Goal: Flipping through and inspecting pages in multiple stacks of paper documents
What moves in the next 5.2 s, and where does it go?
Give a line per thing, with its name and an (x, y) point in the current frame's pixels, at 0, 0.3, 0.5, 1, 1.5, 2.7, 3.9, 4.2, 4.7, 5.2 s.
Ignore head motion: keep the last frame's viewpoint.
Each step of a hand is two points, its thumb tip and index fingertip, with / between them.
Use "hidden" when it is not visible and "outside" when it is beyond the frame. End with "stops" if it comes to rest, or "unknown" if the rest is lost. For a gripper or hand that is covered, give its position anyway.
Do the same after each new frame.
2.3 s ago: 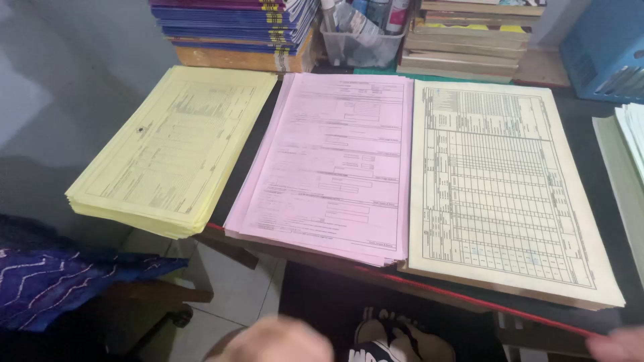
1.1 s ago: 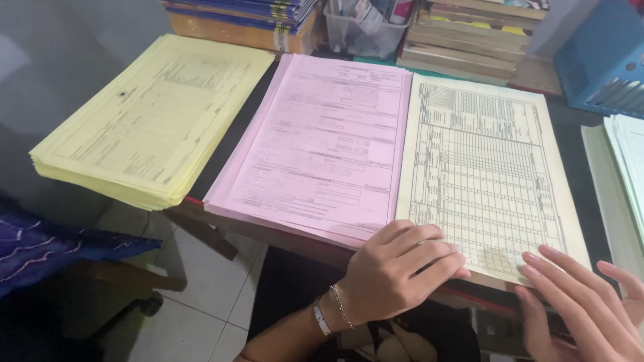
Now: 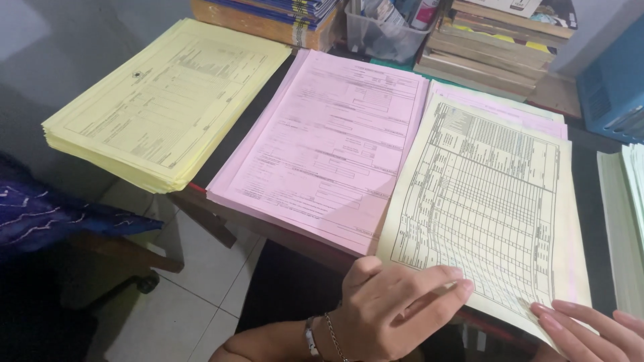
yellow form with grid table: (483, 196) (485, 190) (476, 212) (399, 184) (182, 112) (167, 108) (176, 108) stops
pink form with faint print: (508, 109) (508, 109) (508, 109) (508, 109) (508, 109) (508, 109) (497, 199) (498, 205) (462, 195) (352, 140)
left hand: (459, 281)/(470, 288) (461, 314)/(484, 297) (492, 336)/(510, 320) (337, 221)/(341, 210) (137, 183)/(144, 151) (146, 185)/(159, 162) (458, 331)/(476, 329) (500, 329)/(528, 315) (391, 253)/(393, 250) (290, 196)/(304, 197)
right hand: outside/(538, 312) outside/(546, 312) outside/(537, 327) (497, 302)/(509, 292) (503, 300)/(496, 286) (512, 297)/(500, 288) (542, 306)/(523, 300) (530, 325)/(520, 316) (525, 310)/(524, 306) (503, 318)/(515, 296)

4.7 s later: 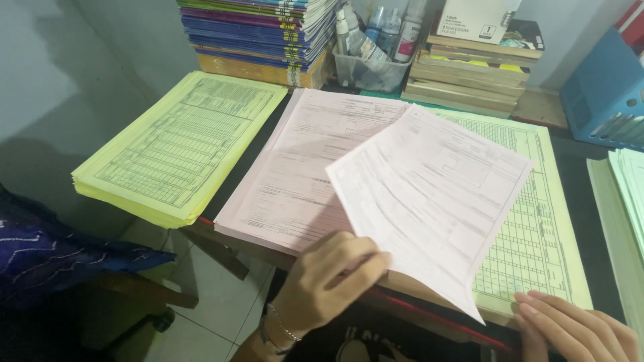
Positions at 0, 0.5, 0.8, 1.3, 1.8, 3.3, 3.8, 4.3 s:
pink form with faint print: (433, 196) (336, 158) (339, 164) (322, 174) (312, 172) stops
yellow form with grid table: (523, 226) (523, 226) (523, 226) (523, 226) (523, 226) (468, 204) (411, 189) (214, 123)
left hand: (381, 259)/(383, 256) (285, 213)/(297, 212) (304, 232)/(306, 222) (321, 267)/(311, 226) (328, 264)/(317, 228) (455, 291)/(465, 286) (367, 239)/(365, 232) (176, 198)/(174, 192)
right hand: (519, 308)/(518, 304) (497, 316)/(506, 293) (499, 312)/(503, 290) (500, 305)/(502, 290) (509, 302)/(500, 292) (528, 334)/(525, 314) (512, 318)/(523, 303) (528, 300)/(525, 297)

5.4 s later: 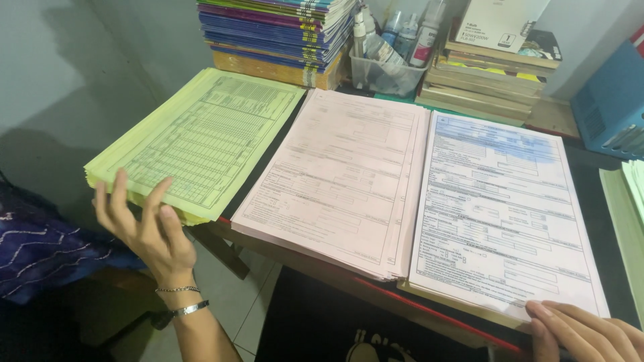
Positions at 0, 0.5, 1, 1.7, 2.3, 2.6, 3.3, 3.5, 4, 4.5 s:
right hand: (545, 308)/(535, 306) (544, 308)/(534, 304) (520, 310)/(522, 299) (546, 297)/(523, 290) (556, 300)/(539, 305) (552, 297)/(539, 304) (546, 296)/(537, 301) (548, 298)/(535, 300) (536, 298)/(537, 300) (537, 295)/(533, 303)

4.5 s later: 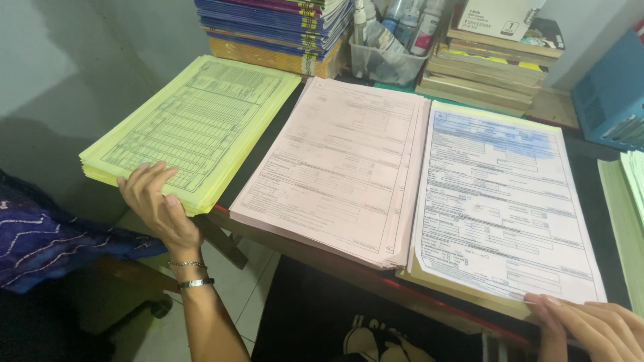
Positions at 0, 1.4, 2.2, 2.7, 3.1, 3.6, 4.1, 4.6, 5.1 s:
pink form with blue smudge: (501, 197) (353, 161) (365, 164) (368, 159) (351, 159) stops
yellow form with grid table: hidden (511, 198) (511, 198) (511, 198) (513, 198) (512, 200) (500, 206) (446, 213) (319, 150)
left hand: (167, 196)/(176, 172) (317, 219)/(328, 210) (318, 210)/(312, 188) (307, 198)/(297, 177) (306, 194)/(292, 181) (305, 193)/(297, 183) (432, 303)/(439, 287) (384, 257)/(391, 251) (267, 202)/(272, 194)
right hand: (545, 293)/(541, 301) (518, 312)/(533, 287) (531, 309)/(541, 292) (540, 308)/(540, 292) (559, 305)/(548, 295) (558, 305)/(547, 295) (533, 322)/(522, 314) (533, 326)/(550, 310) (525, 312)/(538, 293)

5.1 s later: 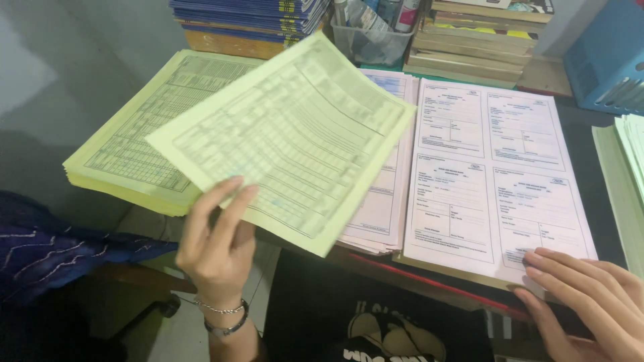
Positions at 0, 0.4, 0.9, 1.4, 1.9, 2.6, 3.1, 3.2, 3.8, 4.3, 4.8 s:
yellow form with grid table: (292, 141) (173, 122) (175, 124) stops
pink four-panel form: (491, 166) (491, 166) (491, 166) (491, 166) (491, 167) (491, 179) (483, 185) (477, 185) (451, 193) (342, 158) (329, 148)
yellow form with emblem: hidden hidden hidden hidden hidden (508, 100) (508, 100) (508, 100) (508, 100) (508, 100) (497, 177)
left hand: (246, 200)/(248, 192) (134, 188)/(142, 178) (134, 186)/(138, 177) (147, 195)/(154, 172) (153, 194)/(159, 172) (305, 229)/(304, 208) (413, 278)/(420, 266) (417, 274)/(426, 261) (383, 257)/(382, 247) (277, 205)/(275, 195) (262, 190)/(261, 179)
right hand: (515, 289)/(527, 269) (514, 286)/(524, 267) (516, 290)/(524, 268) (515, 288)/(523, 269) (536, 278)/(527, 275) (555, 295)/(549, 277) (541, 301)/(534, 285) (522, 316)/(516, 285) (518, 299)/(525, 263) (523, 287)/(522, 268) (546, 283)/(534, 270)

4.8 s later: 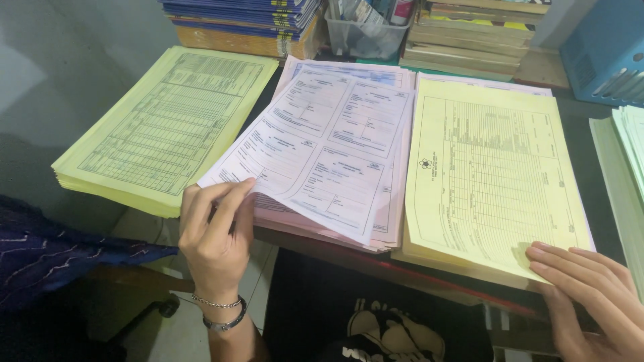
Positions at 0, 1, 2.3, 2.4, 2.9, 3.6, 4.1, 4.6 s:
yellow form with emblem: (491, 173) (496, 172) (403, 181) (361, 171) (177, 117) (166, 125) stops
pink four-panel form: (493, 84) (493, 84) (493, 84) (493, 84) (493, 84) (493, 84) (493, 84) (487, 161)
left hand: (255, 190)/(252, 179) (293, 229)/(278, 185) (363, 246)/(368, 241) (321, 234)/(328, 225) (119, 200)/(130, 187) (113, 194)/(120, 178) (142, 195)/(146, 175) (139, 198)/(145, 176)
right hand: (542, 278)/(531, 265) (550, 270)/(540, 263) (469, 322)/(483, 290) (519, 298)/(531, 274) (543, 267)/(544, 250) (533, 266)/(536, 247) (523, 277)/(522, 259) (563, 276)/(543, 255)

